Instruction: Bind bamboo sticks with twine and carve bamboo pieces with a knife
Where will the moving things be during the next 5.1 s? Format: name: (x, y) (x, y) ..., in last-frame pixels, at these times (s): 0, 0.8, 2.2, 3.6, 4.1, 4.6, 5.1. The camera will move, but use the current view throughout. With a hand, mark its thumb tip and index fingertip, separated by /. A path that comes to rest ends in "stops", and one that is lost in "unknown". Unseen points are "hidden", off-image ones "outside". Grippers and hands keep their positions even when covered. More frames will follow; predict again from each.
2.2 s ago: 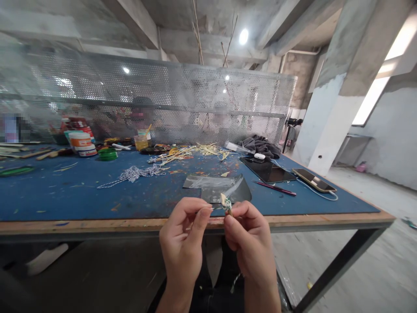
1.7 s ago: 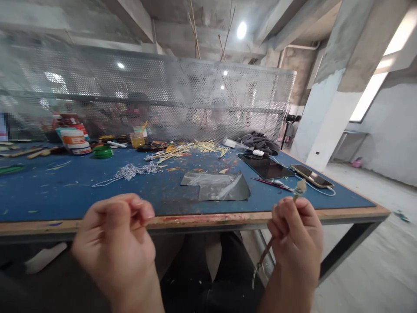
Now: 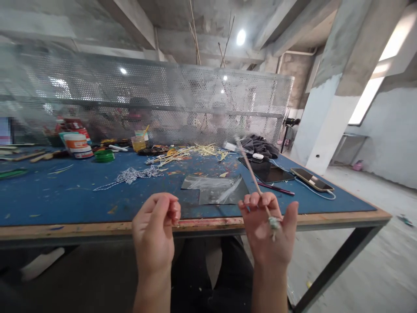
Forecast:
bamboo stick tied with green-white twine: (256, 184) (259, 191) (235, 211) (223, 215) (221, 219) (231, 208) (209, 215)
left hand: (170, 196)/(176, 205) (220, 210)/(215, 201) (206, 209)/(204, 213) (190, 208)/(191, 194) (191, 208)/(189, 205) (195, 207)/(193, 206) (204, 211)/(200, 208)
right hand: (298, 199)/(267, 207) (252, 211)/(230, 195) (246, 213)/(243, 208) (231, 225)/(223, 233) (227, 230)/(219, 233) (238, 223)/(228, 226) (214, 225)/(203, 218)

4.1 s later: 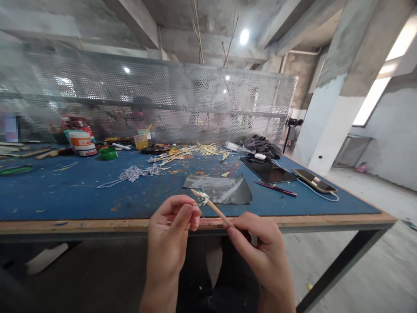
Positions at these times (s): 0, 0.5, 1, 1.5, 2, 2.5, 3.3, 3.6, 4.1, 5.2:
bamboo stick tied with green-white twine: (224, 218) (234, 208) (211, 214) (212, 215) (207, 211) (204, 214) (205, 215) (204, 216) (211, 218) (219, 218)
left hand: (194, 206)/(192, 203) (199, 205)/(196, 205) (206, 210)/(203, 206) (208, 210)/(207, 207) (193, 204)/(188, 196) (170, 204)/(167, 203) (170, 203)/(168, 200) (170, 201)/(167, 201) (172, 202)/(170, 200) (189, 203)/(190, 205)
right hand: (230, 230)/(221, 232) (241, 222)/(230, 226) (216, 224)/(206, 217) (222, 224)/(212, 224) (215, 223)/(210, 218) (216, 227)/(215, 230) (219, 226)/(213, 229) (219, 227)/(214, 231) (224, 227)/(220, 231) (231, 229)/(227, 235)

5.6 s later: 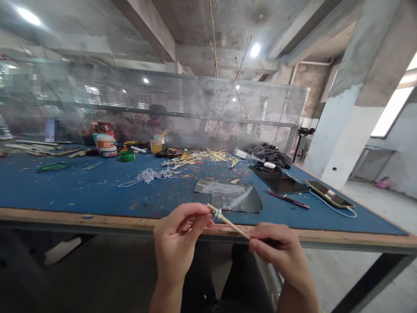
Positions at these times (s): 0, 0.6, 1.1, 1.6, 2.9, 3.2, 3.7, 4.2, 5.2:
bamboo stick tied with green-white twine: (236, 229) (239, 228) (245, 229) (248, 229) (245, 223) (247, 220) stops
left hand: (208, 212)/(209, 213) (211, 213)/(212, 219) (236, 229)/(240, 233) (240, 227)/(243, 230) (238, 223)/(240, 228) (239, 222)/(244, 224) (243, 224)/(243, 224) (239, 227)/(253, 224) (239, 220)/(243, 222)
right hand: (246, 242)/(246, 246) (248, 242)/(248, 246) (242, 235)/(237, 227) (247, 231)/(240, 225) (245, 231)/(248, 226) (248, 228)/(250, 224) (248, 226)/(252, 221) (245, 226)/(251, 218) (249, 227)/(251, 223)

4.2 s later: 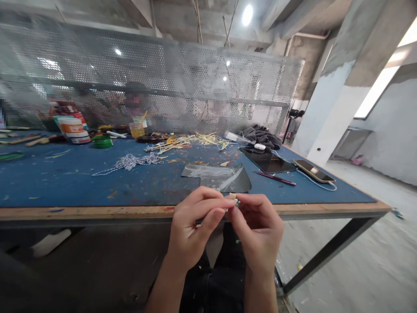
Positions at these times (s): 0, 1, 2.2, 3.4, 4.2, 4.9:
bamboo stick tied with green-white twine: (235, 203) (233, 203) (234, 207) (239, 211) (244, 217) (245, 217)
left hand: (223, 211)/(237, 207) (223, 203)/(228, 205) (227, 209)/(230, 216) (231, 211)/(234, 220) (227, 223)/(242, 229) (228, 222)/(242, 228)
right hand: (231, 208)/(236, 200) (235, 209)/(236, 205) (236, 212)/(236, 208) (239, 215)/(245, 216) (250, 220)/(252, 218) (250, 217)/(253, 216)

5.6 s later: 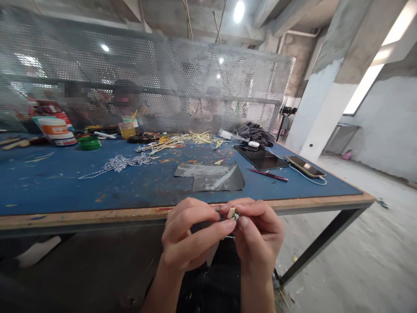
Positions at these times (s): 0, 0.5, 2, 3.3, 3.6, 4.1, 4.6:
bamboo stick tied with green-white twine: (233, 216) (231, 217) (229, 207) (232, 210) (234, 213) (237, 215) (235, 212)
left hand: (219, 226)/(230, 228) (206, 214)/(207, 211) (222, 207)/(225, 215) (224, 210)/(228, 216) (227, 214)/(230, 220) (226, 225)/(237, 222) (225, 223)/(236, 221)
right hand: (239, 217)/(240, 214) (237, 218)/(236, 215) (230, 210)/(233, 207) (233, 212)/(237, 212) (233, 216)/(239, 217) (240, 215)/(240, 214) (239, 212)/(239, 212)

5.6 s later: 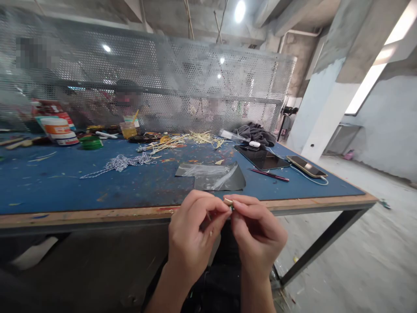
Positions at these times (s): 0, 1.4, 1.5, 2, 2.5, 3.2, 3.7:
bamboo stick tied with green-white twine: (230, 205) (239, 228) (239, 228) (241, 224) (238, 217) (237, 224) (240, 252)
left hand: (225, 207)/(226, 214) (203, 197)/(206, 205) (204, 197)/(205, 204) (200, 195)/(202, 203) (197, 191)/(197, 198) stops
right hand: (232, 213)/(232, 208) (241, 200)/(240, 198) (237, 204)/(239, 197) (239, 194)/(240, 193) (236, 197)/(234, 193) (238, 197)/(231, 198) (237, 203)/(228, 203)

